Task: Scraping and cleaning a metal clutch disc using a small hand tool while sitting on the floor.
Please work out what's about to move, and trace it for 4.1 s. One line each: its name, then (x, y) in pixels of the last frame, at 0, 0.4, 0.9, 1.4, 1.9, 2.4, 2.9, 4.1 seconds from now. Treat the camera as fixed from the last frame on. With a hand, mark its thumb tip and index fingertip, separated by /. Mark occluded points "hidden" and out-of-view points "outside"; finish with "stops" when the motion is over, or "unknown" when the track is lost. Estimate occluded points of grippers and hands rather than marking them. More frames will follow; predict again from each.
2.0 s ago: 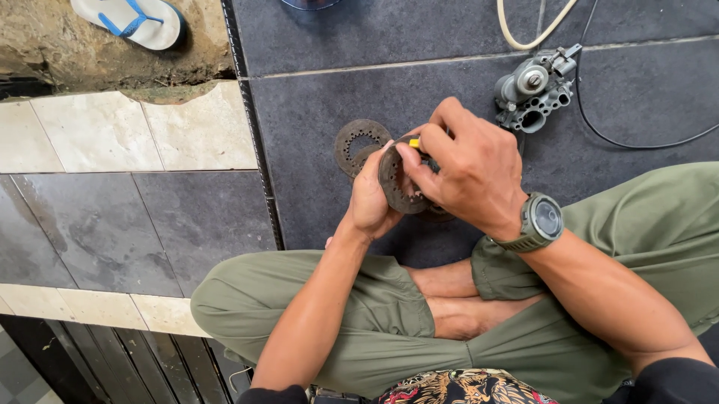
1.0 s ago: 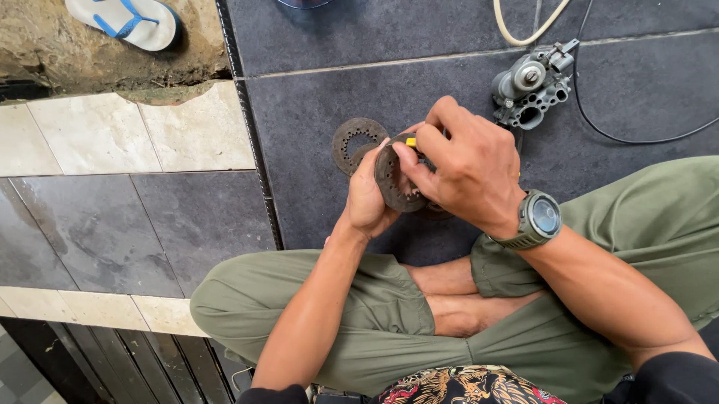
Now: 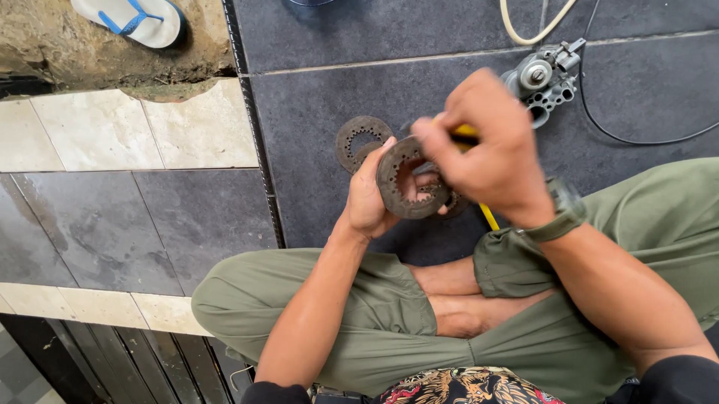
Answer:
brown toothed clutch disc: (413, 177) (425, 192) (407, 173) (392, 167) (396, 167) (401, 168) (406, 140) (408, 148)
yellow utility knife: (464, 132) (469, 126) (458, 104) (417, 156) (411, 159) (420, 152) (429, 142) (429, 148)
left hand: (389, 139)/(434, 138) (380, 143)/(458, 132) (358, 132)/(426, 119) (370, 136)/(419, 111) (381, 140)/(423, 114) (359, 138)/(419, 113) (396, 144)/(402, 128) (402, 148)/(415, 135)
right hand: (425, 125)/(452, 136) (468, 90)/(463, 100) (459, 106)/(449, 96) (401, 154)/(408, 141) (403, 156)/(417, 148) (408, 151)/(421, 145) (413, 144)/(425, 128) (414, 150)/(433, 144)

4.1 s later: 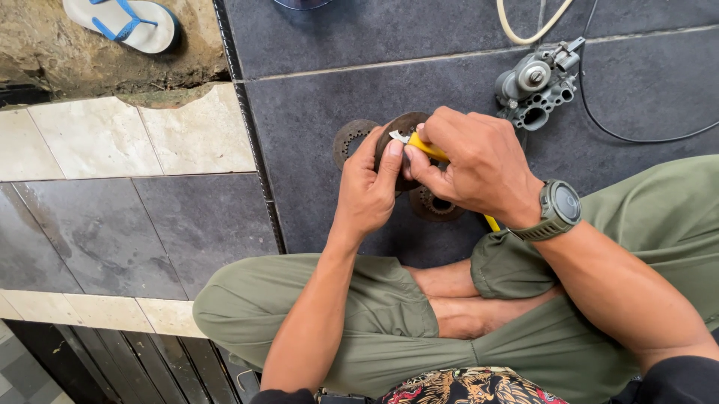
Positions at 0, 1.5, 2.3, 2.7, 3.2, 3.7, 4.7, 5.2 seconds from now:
brown toothed clutch disc: (407, 147) (412, 142) (412, 142) (412, 142) (412, 145) (410, 144) (422, 143) (406, 122)
yellow utility knife: (428, 147) (431, 149) (429, 151) (430, 150) (431, 150) (429, 148) (476, 102) (432, 121)
left hand: (400, 147)/(413, 134) (401, 147)/(411, 121) (399, 146)/(410, 122) (398, 145)/(409, 120) (397, 145)/(407, 120) (396, 144)/(405, 121) (393, 141)/(409, 130) (388, 139)/(390, 102)
right hand: (413, 149)/(431, 143) (416, 150)/(436, 146) (408, 149)/(429, 150) (409, 150)/(430, 152) (410, 147)/(432, 151) (409, 147)/(431, 146) (440, 101)/(445, 91) (418, 125)/(422, 92)

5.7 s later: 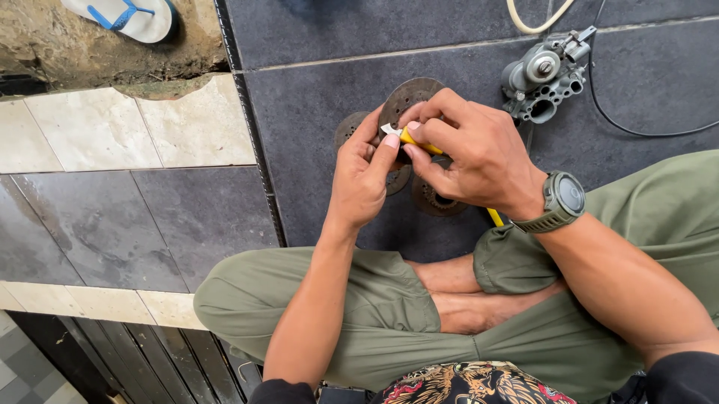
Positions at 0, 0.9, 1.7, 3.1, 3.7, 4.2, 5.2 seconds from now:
brown toothed clutch disc: (413, 118) (422, 124) (417, 198) (408, 195) (399, 196) (335, 296) outside
yellow utility knife: (420, 140) (431, 159) (424, 259) (423, 205) (421, 203) (357, 335) outside
left hand: (396, 142)/(400, 103) (398, 141)/(406, 111) (390, 215)/(390, 173) (387, 208)/(395, 171) (381, 210)/(384, 171) (334, 316)/(295, 274) outside
right hand: (411, 143)/(419, 138) (415, 158)/(438, 166) (414, 270)/(408, 257) (427, 218)/(407, 199) (425, 217)/(408, 200) (363, 338)/(335, 332) outside

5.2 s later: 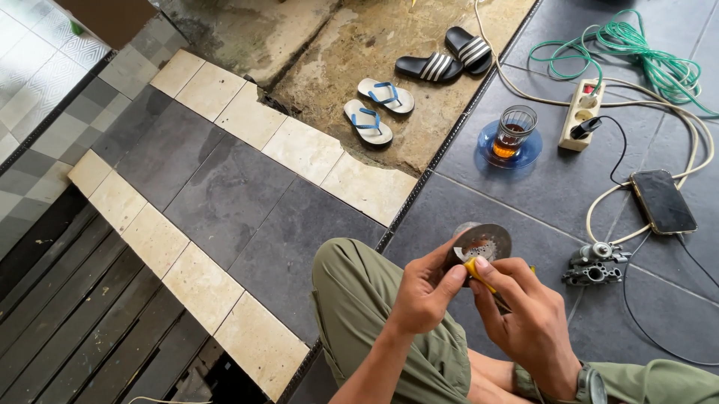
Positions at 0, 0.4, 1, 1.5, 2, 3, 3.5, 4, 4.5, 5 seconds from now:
brown toothed clutch disc: (481, 251) (511, 254) (503, 240) (511, 247) (513, 256) (520, 255) (528, 263) (558, 270) (525, 254) (529, 254)
yellow utility knife: (482, 277) (511, 269) (503, 246) (509, 258) (511, 271) (517, 263) (532, 278) (556, 292) (527, 272) (529, 274)
left hand: (461, 275)/(472, 236) (490, 263)/(502, 234) (483, 249)/(494, 227) (484, 255)/(500, 230) (488, 266)/(505, 239) (497, 265)/(513, 240) (505, 270)/(524, 247) (533, 280)/(554, 256) (503, 266)/(517, 240) (507, 269)/(525, 237)
right hand: (478, 283)/(478, 261) (511, 271)/(506, 257) (499, 247)/(497, 238) (504, 264)/(507, 244) (504, 279)/(508, 258) (507, 267)/(511, 267) (518, 283)/(529, 264) (542, 293)/(551, 277) (512, 275)/(522, 259) (518, 276)/(523, 264)

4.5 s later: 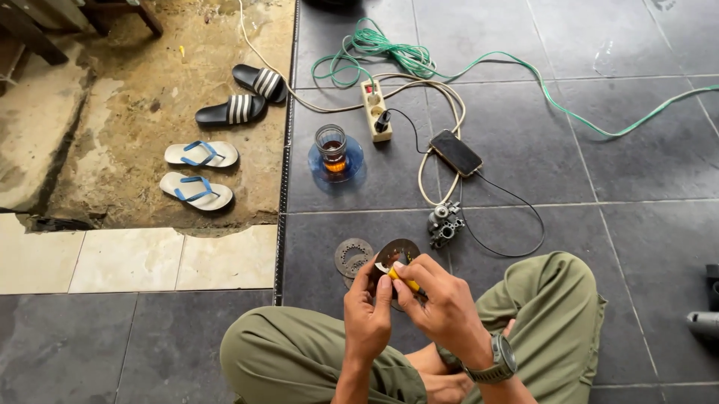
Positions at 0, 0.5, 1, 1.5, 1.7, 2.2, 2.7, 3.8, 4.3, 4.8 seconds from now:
left hand: (388, 283)/(387, 256) (393, 284)/(390, 250) (400, 284)/(398, 253) (401, 281)/(400, 248) (399, 282)/(400, 249) (398, 283)/(398, 247) (399, 284)/(399, 248) (388, 282)/(391, 249) stops
right hand: (398, 287)/(397, 271) (401, 286)/(399, 275) (410, 285)/(407, 273) (412, 282)/(409, 268) (411, 285)/(409, 271) (411, 286)/(408, 270) (410, 286)/(408, 269) (399, 284)/(396, 270) stops

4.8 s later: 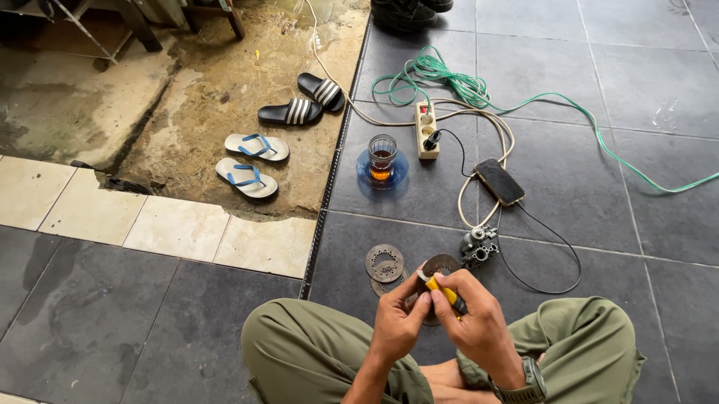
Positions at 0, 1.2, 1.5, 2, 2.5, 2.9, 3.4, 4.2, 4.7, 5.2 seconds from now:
left hand: (428, 301)/(429, 265) (420, 293)/(424, 270) (423, 293)/(424, 270) (425, 298)/(425, 275) (423, 298)/(425, 278) (428, 295)/(430, 275) (430, 296)/(432, 275) (431, 297)/(433, 277) stops

